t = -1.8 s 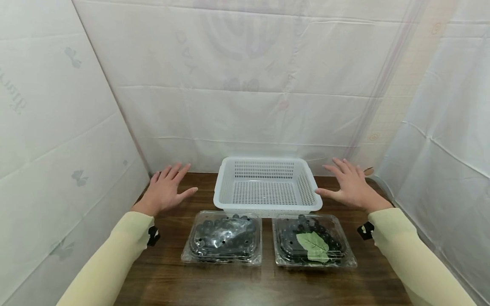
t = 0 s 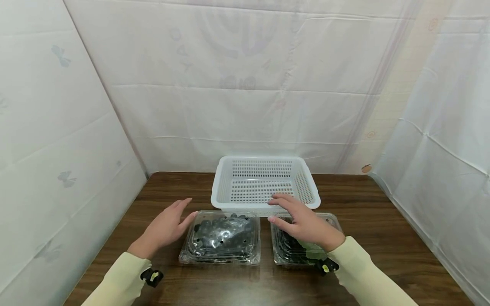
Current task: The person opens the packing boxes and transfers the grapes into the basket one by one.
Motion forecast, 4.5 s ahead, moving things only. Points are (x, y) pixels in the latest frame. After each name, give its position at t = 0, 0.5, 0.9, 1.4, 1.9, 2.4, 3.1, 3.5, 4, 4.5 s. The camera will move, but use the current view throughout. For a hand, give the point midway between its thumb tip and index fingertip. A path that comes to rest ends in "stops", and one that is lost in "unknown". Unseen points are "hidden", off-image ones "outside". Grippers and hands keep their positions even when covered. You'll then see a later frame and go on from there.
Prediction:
left hand: (187, 207) (186, 210) (185, 215) (184, 221) (183, 224) (184, 227) (185, 232) stops
right hand: (263, 213) (252, 220) (243, 229) (235, 243) (232, 252) (232, 255) (226, 254) (220, 254) (206, 254) (200, 253)

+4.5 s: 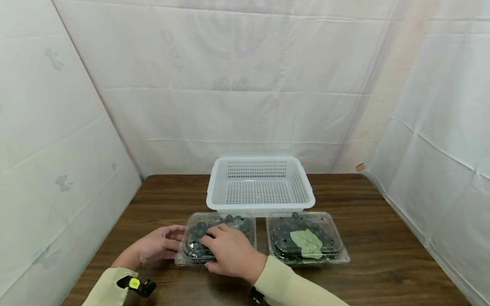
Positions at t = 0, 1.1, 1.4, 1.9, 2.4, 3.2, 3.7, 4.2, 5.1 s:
right hand: (196, 255) (188, 255) (187, 255) (185, 255) (185, 253) (186, 254) (184, 253) (185, 247) (195, 250)

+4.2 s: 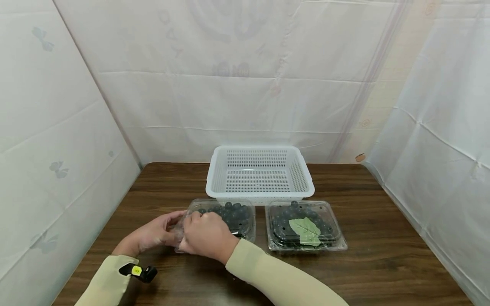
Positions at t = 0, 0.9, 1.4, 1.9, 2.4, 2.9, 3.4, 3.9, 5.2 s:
clear plastic clamshell box: (218, 225) (219, 226) (218, 225) (219, 225) (220, 226) (219, 225) (219, 225) (218, 225) (205, 229)
bunch of black grapes: (221, 221) (221, 221) (221, 221) (221, 221) (221, 221) (221, 221) (221, 221) (221, 221) (201, 235)
left hand: (180, 227) (181, 226) (181, 226) (182, 227) (183, 224) (182, 224) (183, 225) (183, 224) (167, 216)
right hand: (184, 235) (195, 238) (220, 237) (234, 237) (236, 236) (238, 240) (241, 239) (236, 226) (222, 211)

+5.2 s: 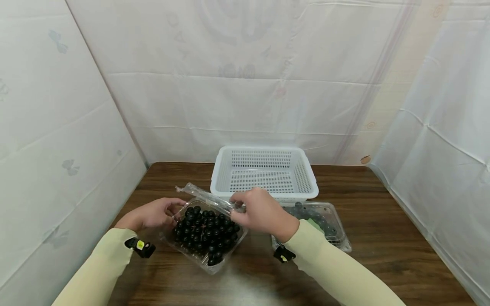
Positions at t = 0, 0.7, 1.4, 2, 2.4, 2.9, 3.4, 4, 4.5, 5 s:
clear plastic clamshell box: (209, 228) (204, 228) (202, 228) (191, 232) (186, 236) (190, 240) (196, 241) stops
bunch of black grapes: (206, 233) (201, 236) (200, 236) (183, 240) (172, 241) (174, 241) (178, 241) stops
left hand: (172, 214) (167, 210) (162, 244) (144, 234) (137, 229) (144, 222) (150, 221) stops
right hand: (226, 210) (213, 203) (209, 202) (208, 205) (215, 222) (227, 239) (238, 244) (244, 249) (249, 253) (244, 245)

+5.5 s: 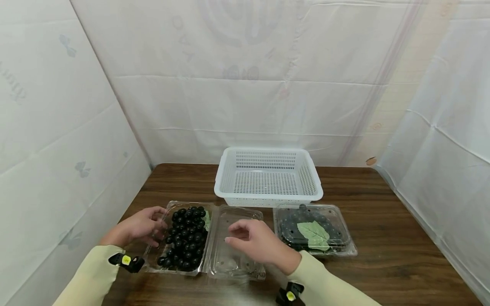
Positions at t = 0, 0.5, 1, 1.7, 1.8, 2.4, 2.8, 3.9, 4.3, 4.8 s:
right hand: (219, 237) (200, 218) (185, 210) (180, 211) (180, 212) (178, 215) (177, 217) stops

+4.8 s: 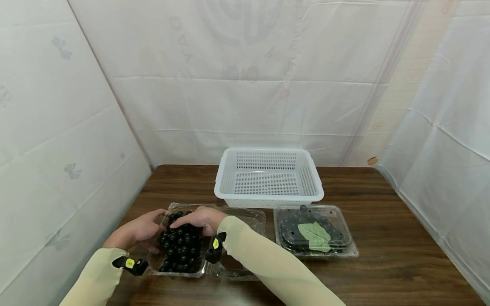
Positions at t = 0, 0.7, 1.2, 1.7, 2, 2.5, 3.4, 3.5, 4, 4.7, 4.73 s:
bunch of black grapes: (182, 243) (182, 244) (183, 243) (184, 242) (184, 241) (187, 236) (195, 227) (196, 224) (202, 214) (211, 197) (212, 196)
right hand: (175, 219) (170, 223) (177, 220) (179, 219) (177, 220) (178, 211) (183, 204) (183, 202) (189, 193) (200, 176) (200, 176)

